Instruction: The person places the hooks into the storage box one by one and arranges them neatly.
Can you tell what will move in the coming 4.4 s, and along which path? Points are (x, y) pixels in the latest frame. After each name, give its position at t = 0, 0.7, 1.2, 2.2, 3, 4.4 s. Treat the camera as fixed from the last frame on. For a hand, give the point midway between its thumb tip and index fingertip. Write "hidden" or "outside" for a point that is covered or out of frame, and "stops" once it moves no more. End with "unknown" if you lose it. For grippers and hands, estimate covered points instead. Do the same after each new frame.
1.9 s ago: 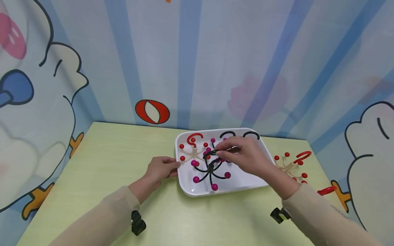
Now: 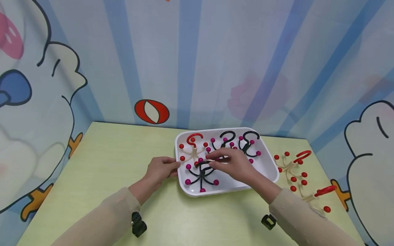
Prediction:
beige and red multi-prong hook: (290, 165) (290, 165) (290, 165) (290, 165) (291, 166) (298, 151)
right hand: (207, 158) (236, 152) (261, 145) (290, 146) (297, 150) (308, 134)

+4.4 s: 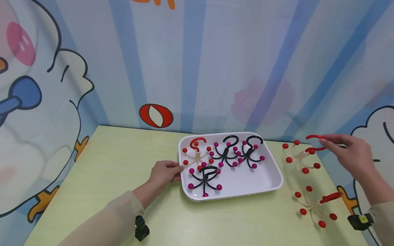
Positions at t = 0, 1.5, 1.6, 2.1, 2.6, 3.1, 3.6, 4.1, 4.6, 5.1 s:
beige and red multi-prong hook: (302, 156) (247, 163) (244, 163) (237, 166) (233, 170) (233, 173) (231, 177) stops
right hand: (312, 138) (253, 143) (250, 143) (242, 147) (238, 152) (235, 155) (234, 160) (235, 162) (239, 163) (247, 162)

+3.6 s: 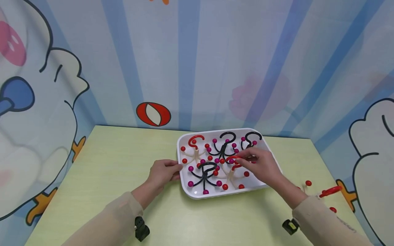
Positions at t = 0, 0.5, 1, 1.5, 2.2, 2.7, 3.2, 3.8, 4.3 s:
right hand: (234, 157) (234, 159) (238, 160) (246, 159) (266, 159) (287, 159) (307, 162) (316, 175) (320, 181)

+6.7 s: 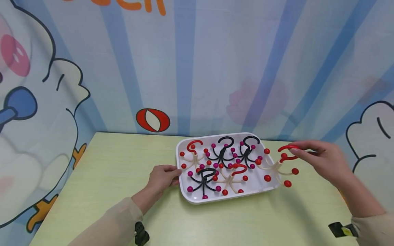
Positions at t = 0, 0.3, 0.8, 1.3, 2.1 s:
beige and red multi-prong hook: (276, 166) (269, 164) (260, 165) (256, 170) (254, 174)
right hand: (283, 147) (274, 147) (263, 148) (258, 153) (256, 159)

